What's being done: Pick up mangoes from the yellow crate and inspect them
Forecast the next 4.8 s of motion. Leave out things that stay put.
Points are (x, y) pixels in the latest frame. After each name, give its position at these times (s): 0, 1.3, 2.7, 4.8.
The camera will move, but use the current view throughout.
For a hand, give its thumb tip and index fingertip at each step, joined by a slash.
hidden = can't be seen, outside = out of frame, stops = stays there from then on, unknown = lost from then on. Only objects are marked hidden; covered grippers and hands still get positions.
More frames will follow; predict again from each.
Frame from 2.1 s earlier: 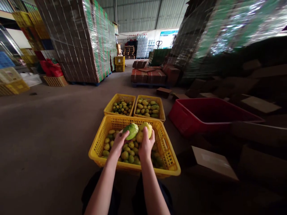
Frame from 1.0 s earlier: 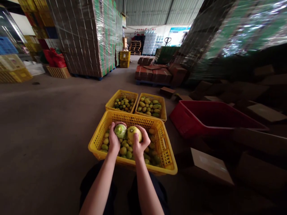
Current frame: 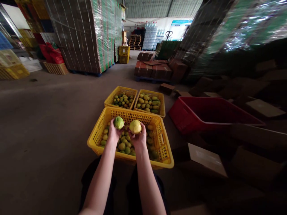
large yellow mango: (135, 127) (134, 128) (135, 126) (144, 138)
left hand: (114, 119)/(120, 118) (112, 119)/(120, 117) (114, 117)/(120, 117) (103, 143)/(103, 146)
right hand: (140, 122)/(136, 123) (141, 122)/(136, 123) (143, 121)/(137, 121) (150, 134)/(146, 136)

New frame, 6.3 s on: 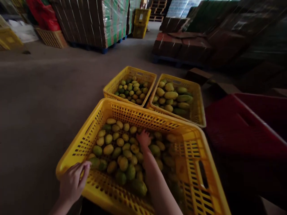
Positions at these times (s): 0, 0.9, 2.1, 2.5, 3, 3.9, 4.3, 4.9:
small yellow-green mango: hidden hidden (92, 163) (127, 185) (140, 184) hidden hidden (136, 184)
left hand: (89, 165)/(92, 164) (105, 150)/(104, 150) unknown

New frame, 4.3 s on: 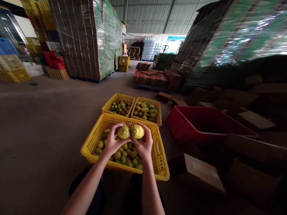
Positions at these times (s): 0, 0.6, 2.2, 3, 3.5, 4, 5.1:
small yellow-green mango: (124, 132) (122, 133) (116, 135) (119, 139) (115, 136) (114, 133) (118, 136)
oblong yellow mango: (137, 132) (132, 135) (131, 135) (129, 137) (128, 137) (127, 137) (132, 137)
left hand: (129, 139)/(122, 126) (118, 127)/(123, 131) (113, 129)/(116, 129) (115, 130)/(120, 131) (113, 133)/(114, 131) (115, 132)/(117, 129) (114, 127)/(116, 129)
right hand: (130, 136)/(139, 125) (133, 126)/(133, 131) (135, 127)/(131, 132) (134, 129)/(132, 133) (134, 129)/(130, 133) (131, 129)/(127, 133) (135, 130)/(134, 132)

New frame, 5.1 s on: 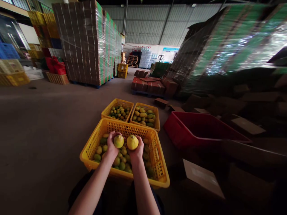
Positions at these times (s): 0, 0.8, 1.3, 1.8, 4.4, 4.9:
small yellow-green mango: (118, 141) (115, 134) (114, 138) (116, 140) hidden hidden
oblong yellow mango: (132, 142) (130, 137) (133, 143) (133, 143) (128, 157) hidden
left hand: (114, 132)/(117, 134) (114, 132)/(119, 129) (114, 130)/(115, 130) (115, 131)/(117, 132) (118, 169)/(115, 168) (113, 164)/(113, 161)
right hand: (135, 135)/(134, 137) (132, 132)/(130, 133) (135, 134)/(131, 135) (136, 134)/(132, 135) (129, 146)/(132, 148) (150, 131)/(149, 131)

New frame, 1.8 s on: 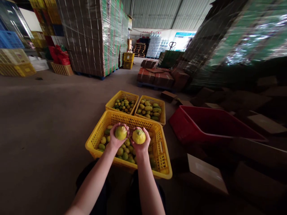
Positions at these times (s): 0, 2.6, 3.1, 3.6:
oblong yellow mango: (139, 136) (132, 148) hidden hidden
left hand: (120, 124)/(122, 125) (123, 159)/(120, 157) (117, 155)/(117, 151) (117, 158)/(117, 153)
right hand: (141, 127)/(137, 128) (133, 138)/(137, 141) (156, 125)/(155, 125) (141, 146)/(142, 143)

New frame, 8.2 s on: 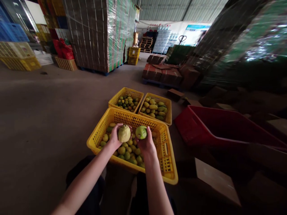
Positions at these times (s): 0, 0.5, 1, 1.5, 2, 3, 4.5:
pale yellow round mango: (124, 133) (125, 133) (123, 135) (125, 131) (129, 130) (125, 126) (126, 126)
round green mango: (141, 132) (142, 133) (141, 134) (139, 133) (155, 137) (145, 134) (146, 134)
left hand: (122, 125)/(129, 124) (124, 124)/(128, 124) (120, 125)/(125, 125) (122, 122)/(126, 121) (128, 122)/(132, 121) (122, 119)/(127, 116) (124, 120)/(127, 114)
right hand: (146, 123)/(142, 127) (146, 126)/(142, 129) (140, 132)/(145, 128) (143, 126)/(142, 126) (164, 128)/(160, 129) (154, 127)/(149, 127) (153, 126)/(150, 126)

